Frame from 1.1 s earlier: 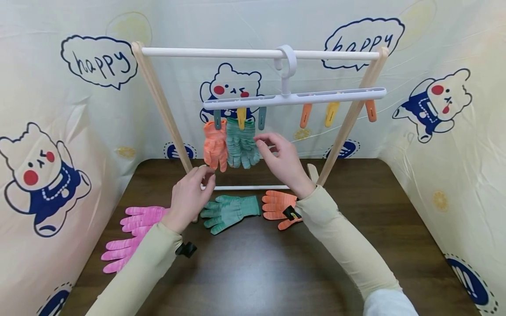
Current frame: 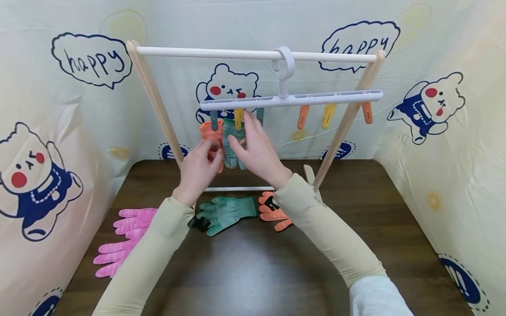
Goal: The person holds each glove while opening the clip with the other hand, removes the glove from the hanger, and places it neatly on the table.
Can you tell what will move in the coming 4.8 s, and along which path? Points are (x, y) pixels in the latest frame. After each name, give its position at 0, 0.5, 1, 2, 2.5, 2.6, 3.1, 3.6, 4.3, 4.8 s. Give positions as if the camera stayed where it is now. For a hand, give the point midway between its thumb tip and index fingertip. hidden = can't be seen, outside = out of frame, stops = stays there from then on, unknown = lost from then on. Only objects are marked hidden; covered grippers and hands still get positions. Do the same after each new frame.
green knit glove: (232, 145) (232, 145) (233, 146) (236, 151) (235, 152) (235, 152) (235, 152) (236, 154) (232, 158) (228, 163)
left hand: (213, 149) (213, 147) (214, 147) (215, 145) (215, 145) (215, 146) (216, 147) (216, 150) (212, 154) (209, 159)
right hand: (229, 121) (230, 113) stops

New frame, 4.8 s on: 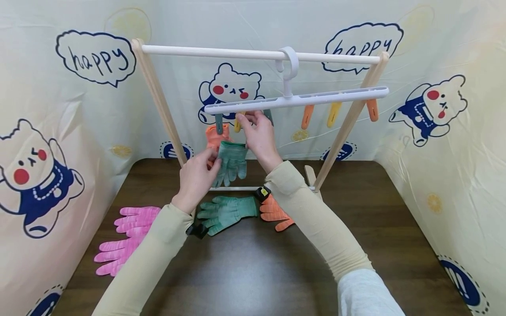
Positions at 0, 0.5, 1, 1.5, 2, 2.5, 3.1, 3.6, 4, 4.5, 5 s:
green knit glove: (232, 162) (232, 170) (231, 176) (230, 186) (235, 200) (240, 214) (242, 221) (241, 229) (237, 235) (237, 237) (239, 240)
left hand: (212, 159) (213, 167) (212, 172) (210, 181) (217, 195) (224, 210) (227, 219) (227, 225) (226, 228) (232, 226) (237, 226)
right hand: (232, 113) (232, 115) (233, 132) (243, 145) (252, 152) (259, 160) (268, 175) (275, 184) (276, 189) (276, 192) (275, 195)

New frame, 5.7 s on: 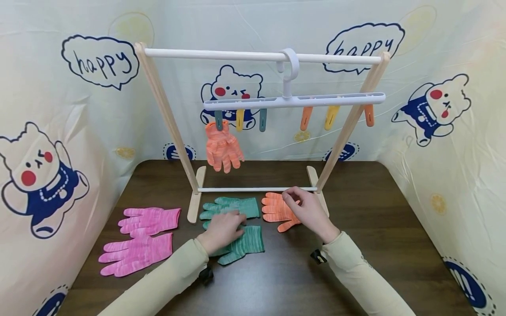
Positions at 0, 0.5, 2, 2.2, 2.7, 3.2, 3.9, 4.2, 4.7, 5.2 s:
left hand: (237, 229) (236, 229) (221, 201) (218, 196) (212, 186) (207, 175) (201, 156) (198, 144) (199, 136) (202, 132)
right hand: (275, 196) (275, 196) (261, 186) (257, 183) (248, 172) (234, 160) (222, 145) (218, 142) (213, 133) (209, 126)

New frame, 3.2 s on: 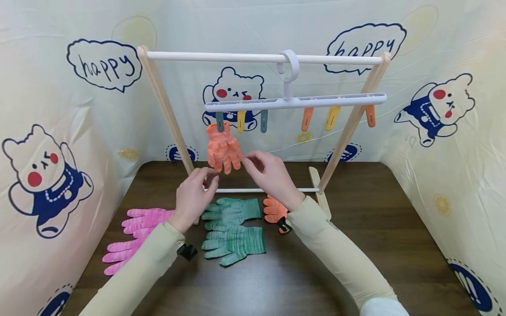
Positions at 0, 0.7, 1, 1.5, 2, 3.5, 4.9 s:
left hand: (208, 176) (202, 157) (200, 145) (201, 137) (203, 133) (204, 135) (205, 141)
right hand: (235, 160) (224, 146) (219, 143) (214, 134) (211, 127) (209, 115) (209, 115)

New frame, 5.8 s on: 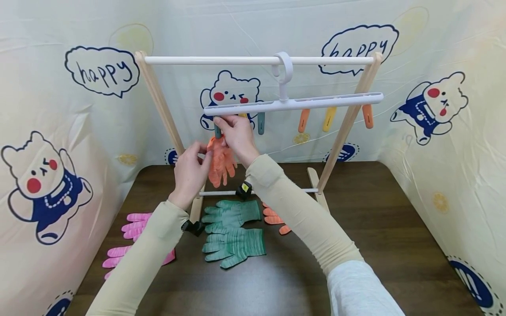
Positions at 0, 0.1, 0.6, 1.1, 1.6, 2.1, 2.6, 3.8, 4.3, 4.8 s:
orange knit glove: (221, 162) (220, 162) (218, 163) (217, 166) (216, 170) (218, 177) (222, 187) (231, 206) (239, 212) (247, 221)
left hand: (202, 151) (202, 152) (201, 155) (198, 157) (199, 161) (204, 168) (210, 177) (224, 195) (232, 201) (246, 208)
right hand: (206, 118) (207, 117) (205, 117) (208, 120) (216, 138) (233, 152) (250, 166) (292, 193) (303, 200) (307, 200)

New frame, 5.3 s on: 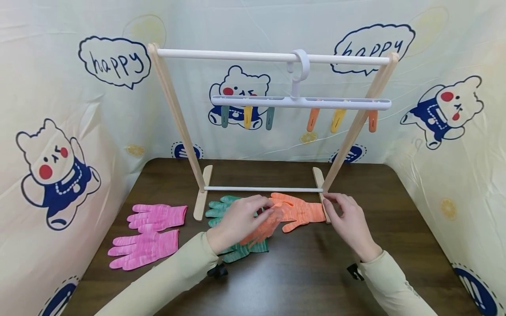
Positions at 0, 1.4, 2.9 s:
orange knit glove: (263, 226) (296, 248) (302, 250)
left hand: (266, 212) (303, 235) (312, 236)

